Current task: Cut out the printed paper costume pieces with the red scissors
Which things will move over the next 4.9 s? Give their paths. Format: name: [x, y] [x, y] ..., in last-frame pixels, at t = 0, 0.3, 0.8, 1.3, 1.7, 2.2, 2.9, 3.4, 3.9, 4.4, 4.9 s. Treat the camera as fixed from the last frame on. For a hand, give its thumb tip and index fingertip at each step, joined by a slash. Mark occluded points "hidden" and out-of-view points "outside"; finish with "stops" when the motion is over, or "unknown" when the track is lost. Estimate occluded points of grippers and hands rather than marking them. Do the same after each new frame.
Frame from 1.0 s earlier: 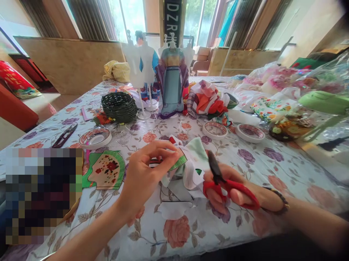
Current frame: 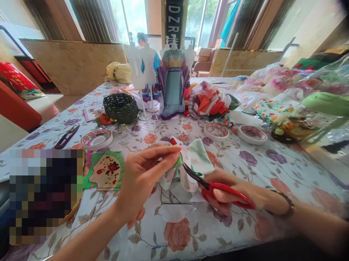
left hand: [177, 156]/[181, 150] [180, 159]/[186, 154] [179, 159]/[184, 155] [178, 158]/[184, 155] [180, 159]/[184, 156] [182, 163]/[183, 159] [182, 163]/[184, 160] [183, 162]/[184, 159] [180, 164]/[184, 161] stops
right hand: [211, 195]/[229, 208] [215, 196]/[214, 204] [214, 191]/[222, 206] [215, 194]/[225, 208] [216, 193]/[226, 207] [213, 197]/[219, 207] [213, 192]/[221, 205] [213, 193]/[220, 204] [216, 197]/[217, 205] [216, 194]/[217, 203] [213, 193]/[223, 206]

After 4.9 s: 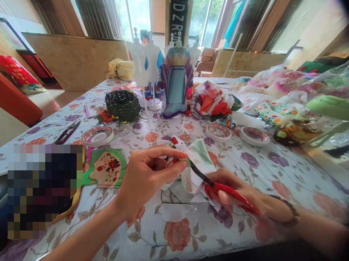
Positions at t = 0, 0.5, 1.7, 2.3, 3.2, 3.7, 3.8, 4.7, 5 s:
green and tan printed costume piece with white margin: [178, 162] [178, 162] [180, 161] [181, 162] [181, 162] [183, 165] [183, 166] stops
right hand: [216, 193]/[225, 207] [219, 196]/[226, 207] [220, 198]/[227, 209] [224, 201]/[222, 209] [221, 201]/[230, 213] [224, 199]/[234, 213] [223, 198]/[235, 214] [225, 200]/[234, 213] [228, 203]/[234, 214]

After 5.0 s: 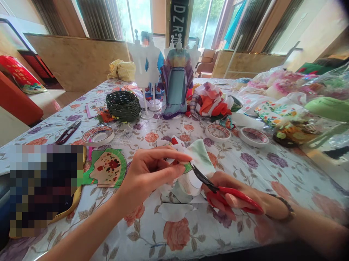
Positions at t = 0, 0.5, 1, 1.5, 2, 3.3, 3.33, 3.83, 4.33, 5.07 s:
green and tan printed costume piece with white margin: [185, 167] [185, 166] [185, 166] [183, 164] [175, 169] stops
left hand: [184, 167]/[190, 162] [184, 166]/[189, 162] [183, 165]/[189, 162] [187, 167]/[192, 162] [188, 167]/[191, 164] [178, 181]/[184, 177] [178, 181]/[184, 177] [180, 180]/[185, 176] [179, 182]/[186, 177] [173, 177]/[184, 174]

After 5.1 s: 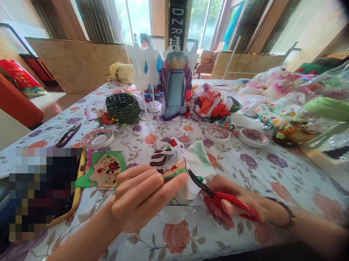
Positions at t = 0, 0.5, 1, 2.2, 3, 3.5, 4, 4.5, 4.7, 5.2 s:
red-handled scissors: [218, 196] [220, 201] [219, 203] [215, 197] stops
green and tan printed costume piece with white margin: [176, 170] [177, 177] [176, 177] [179, 175] [180, 176] [180, 176] [178, 173] stops
left hand: [172, 180]/[182, 176] [177, 188]/[187, 187] [178, 188]/[184, 185] [182, 184]/[185, 184] [182, 186]/[187, 181] [181, 184]/[186, 181] [180, 180]/[182, 178] stops
right hand: [219, 208]/[230, 220] [225, 207]/[234, 226] [224, 209]/[235, 231] [215, 204]/[228, 228] [216, 203]/[220, 220] [218, 205]/[222, 215] [215, 204]/[222, 219] [216, 203]/[217, 218] [216, 205]/[220, 219] [216, 204]/[221, 218]

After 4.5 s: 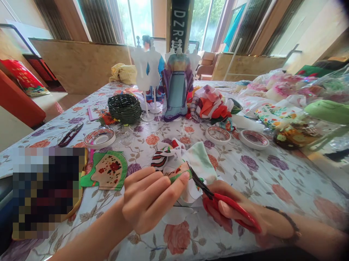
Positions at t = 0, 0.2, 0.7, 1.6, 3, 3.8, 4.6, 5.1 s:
green and tan printed costume piece with white margin: [179, 173] [179, 173] [179, 173] [179, 173] [180, 174] [185, 182] [182, 186] [182, 191]
left hand: [184, 180]/[184, 180] [184, 180]/[184, 180] [184, 181]/[185, 179] [182, 180]/[185, 179] [186, 180]/[186, 178] [188, 169]/[183, 171] [184, 175]/[179, 187] [184, 179]/[173, 193]
right hand: [217, 204]/[218, 219] [217, 206]/[221, 221] [217, 205]/[222, 220] [216, 204]/[221, 219] [217, 206]/[225, 225] [220, 206]/[225, 224] [224, 209]/[225, 220] [224, 216]/[233, 226]

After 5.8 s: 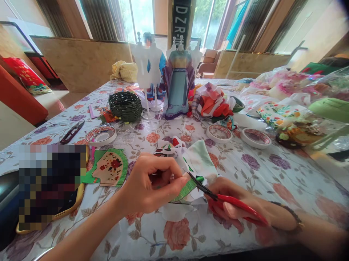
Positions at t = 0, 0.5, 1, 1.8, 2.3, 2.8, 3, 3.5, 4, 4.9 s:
red-handled scissors: [221, 199] [222, 199] [222, 199] [219, 204] [219, 204] [220, 204] [219, 203] [219, 204] [219, 198] [212, 189]
green and tan printed costume piece with white margin: [183, 188] [179, 193] [180, 192] [176, 196] [175, 196] [175, 195] [175, 195] [175, 196] [176, 194] [174, 191]
left hand: [185, 179]/[174, 192] [188, 173]/[185, 188] [191, 180]/[187, 188] [186, 190]/[177, 196] [186, 189]/[177, 196] [187, 191]/[176, 196] [187, 191]/[176, 196] [189, 193]/[176, 197] [186, 188]/[175, 193] [173, 181]/[173, 193]
right hand: [224, 209]/[234, 222] [224, 208]/[233, 218] [224, 212]/[225, 220] [218, 220]/[228, 219] [219, 221]/[227, 218] [223, 223]/[227, 224] [220, 218]/[227, 224] [221, 219]/[229, 222] [212, 204]/[234, 212] [212, 192]/[222, 192]

